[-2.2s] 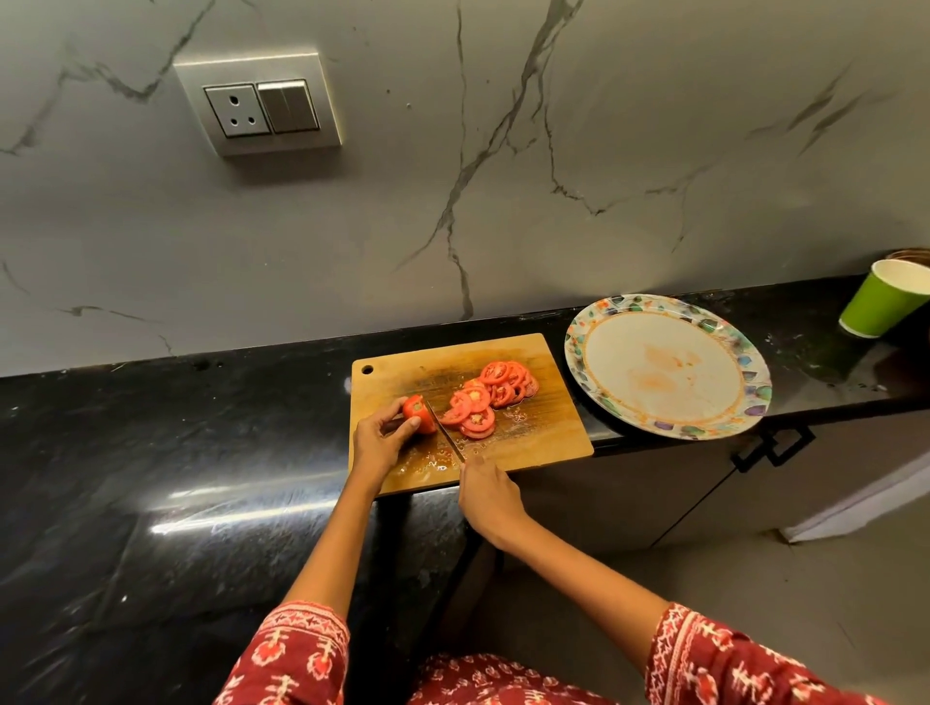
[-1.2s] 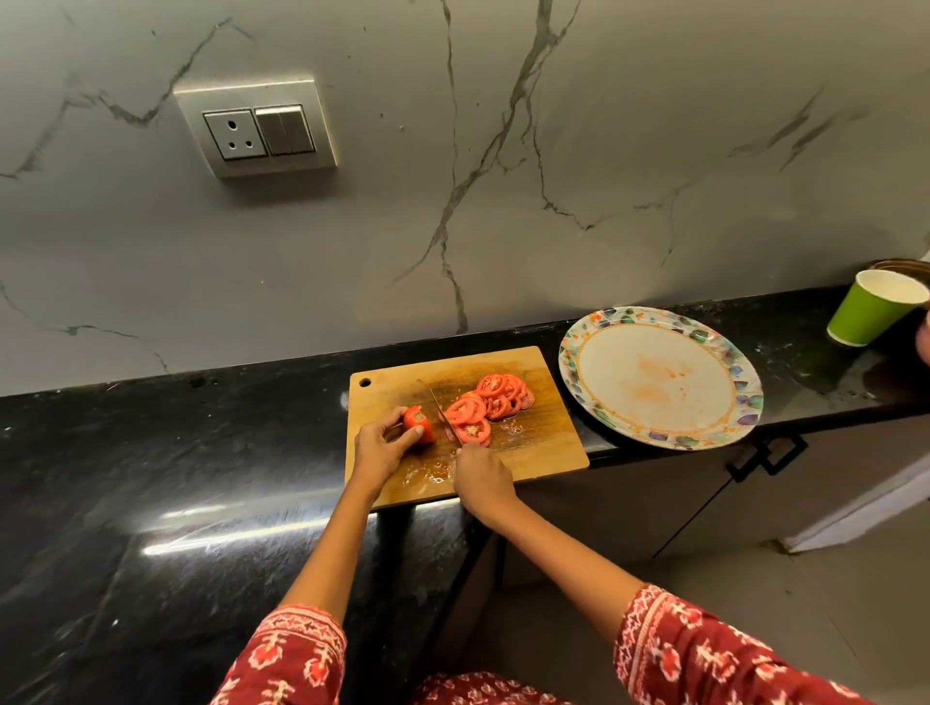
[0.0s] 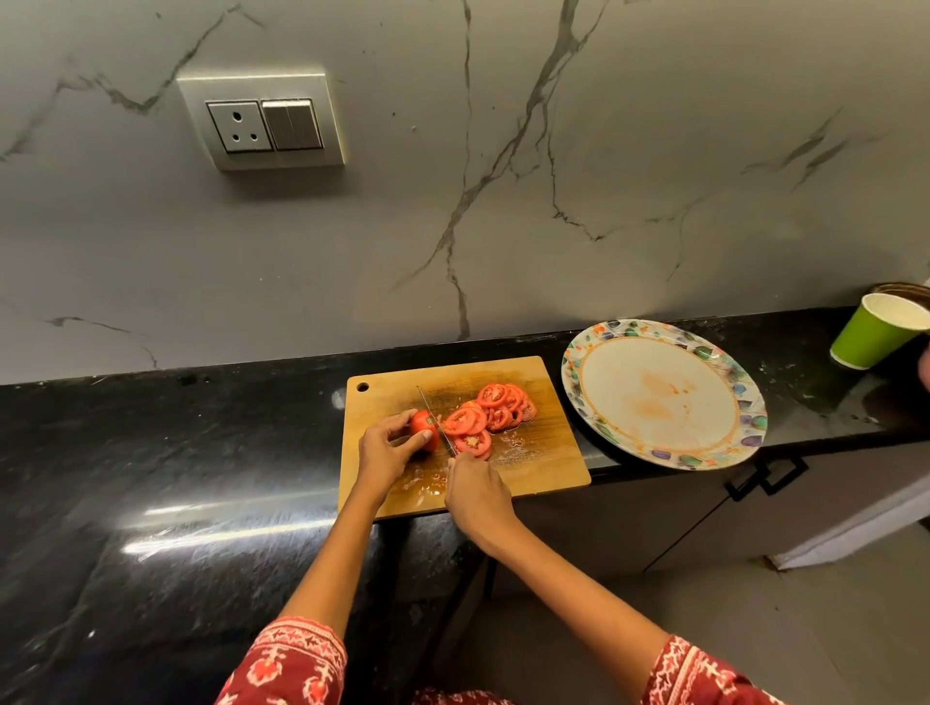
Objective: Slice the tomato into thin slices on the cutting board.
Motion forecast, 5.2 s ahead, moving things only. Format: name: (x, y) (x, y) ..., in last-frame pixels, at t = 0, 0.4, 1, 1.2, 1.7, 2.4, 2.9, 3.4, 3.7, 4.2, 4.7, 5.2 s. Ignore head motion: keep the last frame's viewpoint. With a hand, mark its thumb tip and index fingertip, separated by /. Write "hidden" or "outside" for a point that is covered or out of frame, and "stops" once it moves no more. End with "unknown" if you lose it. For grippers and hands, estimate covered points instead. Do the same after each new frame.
red tomato piece: (423, 427) (423, 427) (428, 427) (426, 426) (423, 427) (423, 426) (418, 425) (417, 428) (412, 436) (420, 449) (411, 457) (407, 460)
small kitchen knife: (440, 427) (439, 429) (437, 418) (438, 424) (435, 425) (428, 424) (438, 445) (451, 463) (455, 448) (472, 435) (479, 424) (479, 420)
left hand: (429, 434)/(415, 410) (428, 434)/(414, 411) (432, 432)/(420, 410) (429, 433)/(417, 411) (427, 431)/(417, 409) (424, 429)/(413, 410) (421, 426)/(412, 408) (419, 431)/(407, 410) (408, 445)/(397, 419) (431, 471)/(409, 431) (390, 492)/(395, 434) (415, 487)/(412, 434)
right hand: (453, 454)/(458, 460) (455, 459)/(460, 463) (449, 442)/(452, 450) (450, 449)/(452, 458) (447, 451)/(451, 457) (440, 451)/(442, 457) (456, 472)/(454, 469) (477, 488)/(477, 474) (471, 479)/(474, 480) (482, 459)/(483, 480) (490, 451)/(488, 469) (490, 448)/(488, 469)

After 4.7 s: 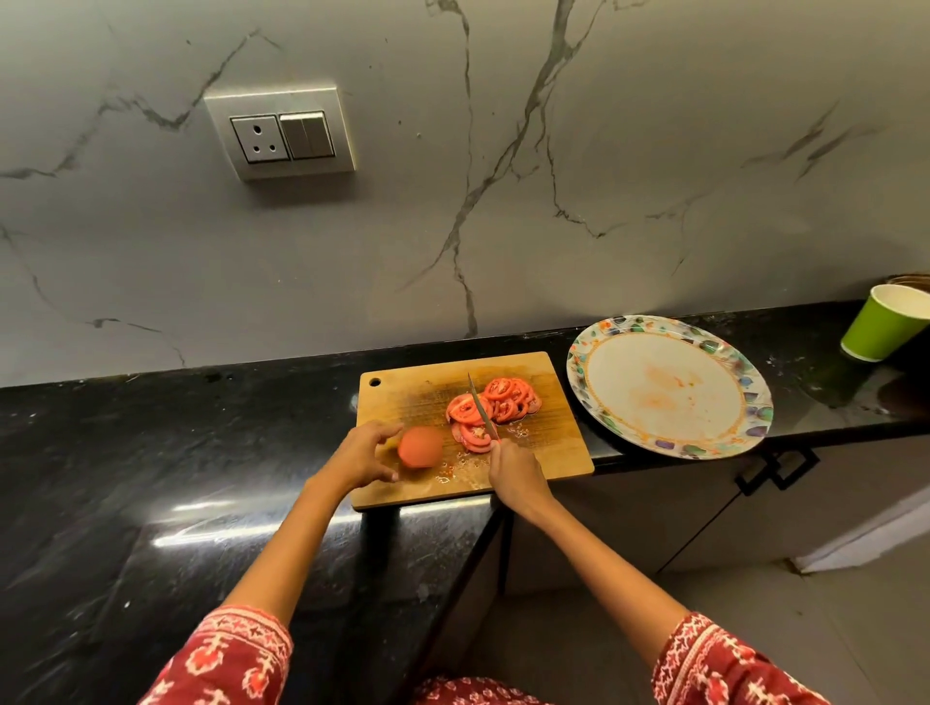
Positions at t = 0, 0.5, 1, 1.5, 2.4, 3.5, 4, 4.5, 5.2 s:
red tomato piece: (420, 446) (416, 449) (427, 428) stops
small kitchen knife: (484, 414) (484, 410) (467, 411) (442, 432) (438, 432) (438, 443) (448, 461) (439, 429) (440, 431)
left hand: (399, 478)/(404, 424) (423, 473)/(420, 425) (434, 450)/(423, 409) (431, 444)/(414, 412) stops
right hand: (494, 439)/(493, 458) (494, 436)/(493, 457) (478, 441)/(478, 469) (456, 456)/(461, 469) (456, 463)/(459, 462) (457, 471)/(457, 468) (469, 485)/(471, 485) (453, 456)/(457, 467) (455, 456)/(459, 463)

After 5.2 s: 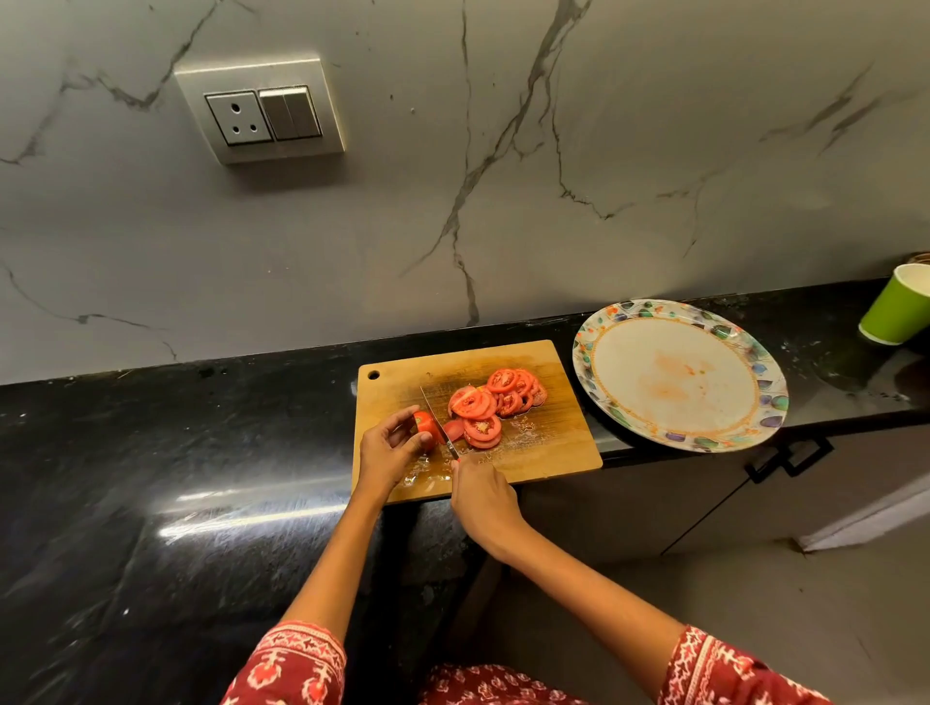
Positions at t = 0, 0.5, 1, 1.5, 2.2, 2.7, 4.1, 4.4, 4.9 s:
small kitchen knife: (442, 429) (435, 416) (431, 421) (441, 444) (451, 453) (443, 432) (435, 430) (432, 428) (444, 448)
right hand: (458, 455)/(463, 461) (447, 438)/(454, 446) (445, 445)/(452, 449) (458, 462)/(460, 462) (477, 485)/(476, 482) (458, 458)/(464, 470) (451, 455)/(457, 462) (444, 451)/(450, 461) (463, 472)/(465, 468)

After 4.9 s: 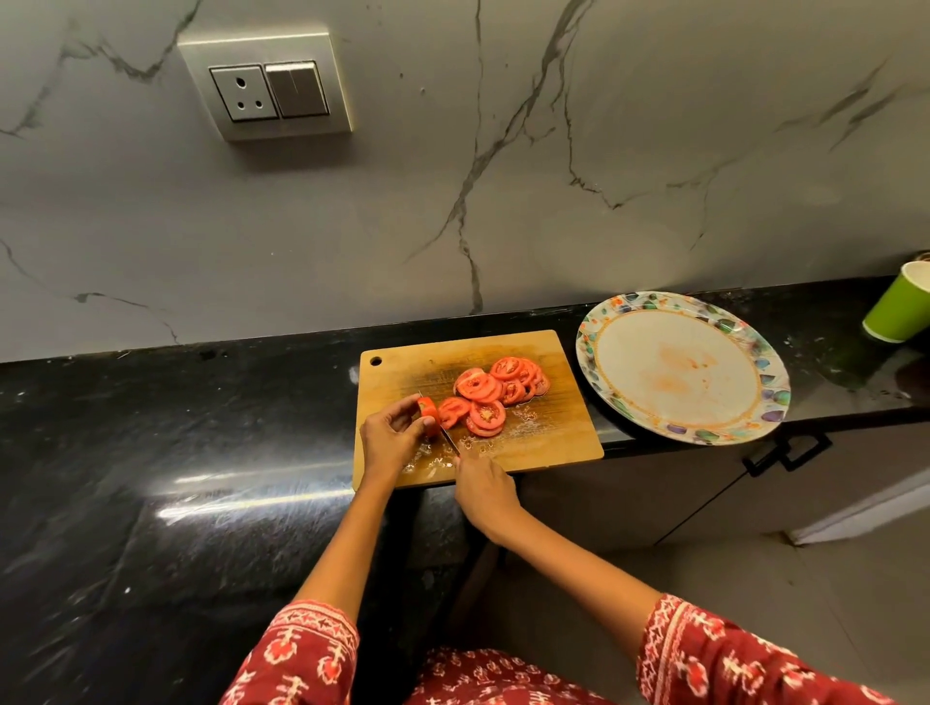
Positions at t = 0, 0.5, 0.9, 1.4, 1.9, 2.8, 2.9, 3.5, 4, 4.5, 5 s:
small kitchen knife: (446, 435) (460, 410) (443, 413) (443, 414) (433, 397) (433, 398) (430, 395) (434, 398) (437, 412) (437, 414) (439, 423)
right hand: (465, 459)/(467, 455) (471, 439)/(476, 456) (456, 434)/(462, 450) (458, 437)/(463, 449) (445, 418)/(450, 435) (447, 421)/(451, 438) (442, 416)/(447, 432) (449, 421)/(455, 431) (449, 436)/(454, 445) (450, 436)/(454, 445) (452, 443)/(453, 448)

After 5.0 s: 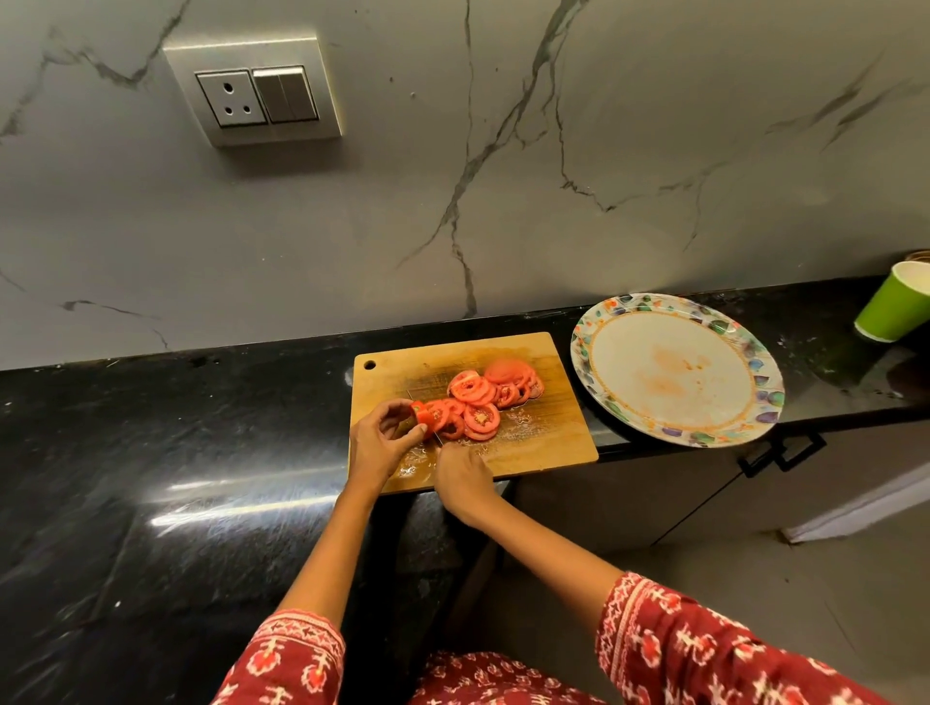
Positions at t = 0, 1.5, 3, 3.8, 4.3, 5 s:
small kitchen knife: (434, 429) (445, 451) (433, 404) (427, 396) stops
right hand: (447, 450)/(449, 454) (479, 487)/(474, 476) (441, 426)/(448, 435) (437, 421)/(442, 432) (433, 423)/(437, 442) (433, 432)/(434, 446)

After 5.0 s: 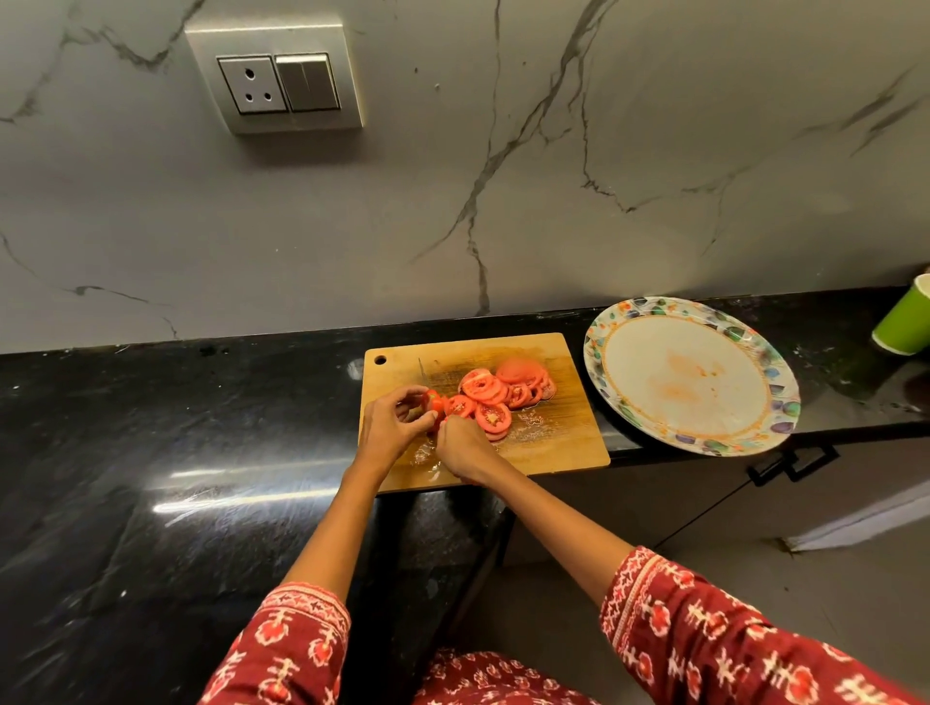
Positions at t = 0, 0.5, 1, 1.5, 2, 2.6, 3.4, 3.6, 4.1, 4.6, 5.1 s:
small kitchen knife: (432, 397) (436, 406) (438, 406) (438, 405) (435, 406) (432, 416) (443, 430) (459, 449) (456, 403) (443, 412) (440, 406)
left hand: (437, 415)/(431, 392) (428, 418)/(421, 388) (430, 416)/(421, 392) (428, 412)/(420, 390) (427, 411)/(420, 390) (423, 411)/(415, 392) (435, 422)/(423, 388) (427, 415)/(411, 385) (433, 432)/(419, 397) stops
right hand: (444, 432)/(444, 446) (448, 437)/(446, 458) (451, 437)/(456, 443) (449, 439)/(452, 446) (447, 439)/(448, 449) (447, 457)/(446, 451) (466, 461)/(463, 455) (490, 481)/(486, 469) (470, 436)/(474, 463) (456, 442)/(460, 463) (455, 433)/(457, 452)

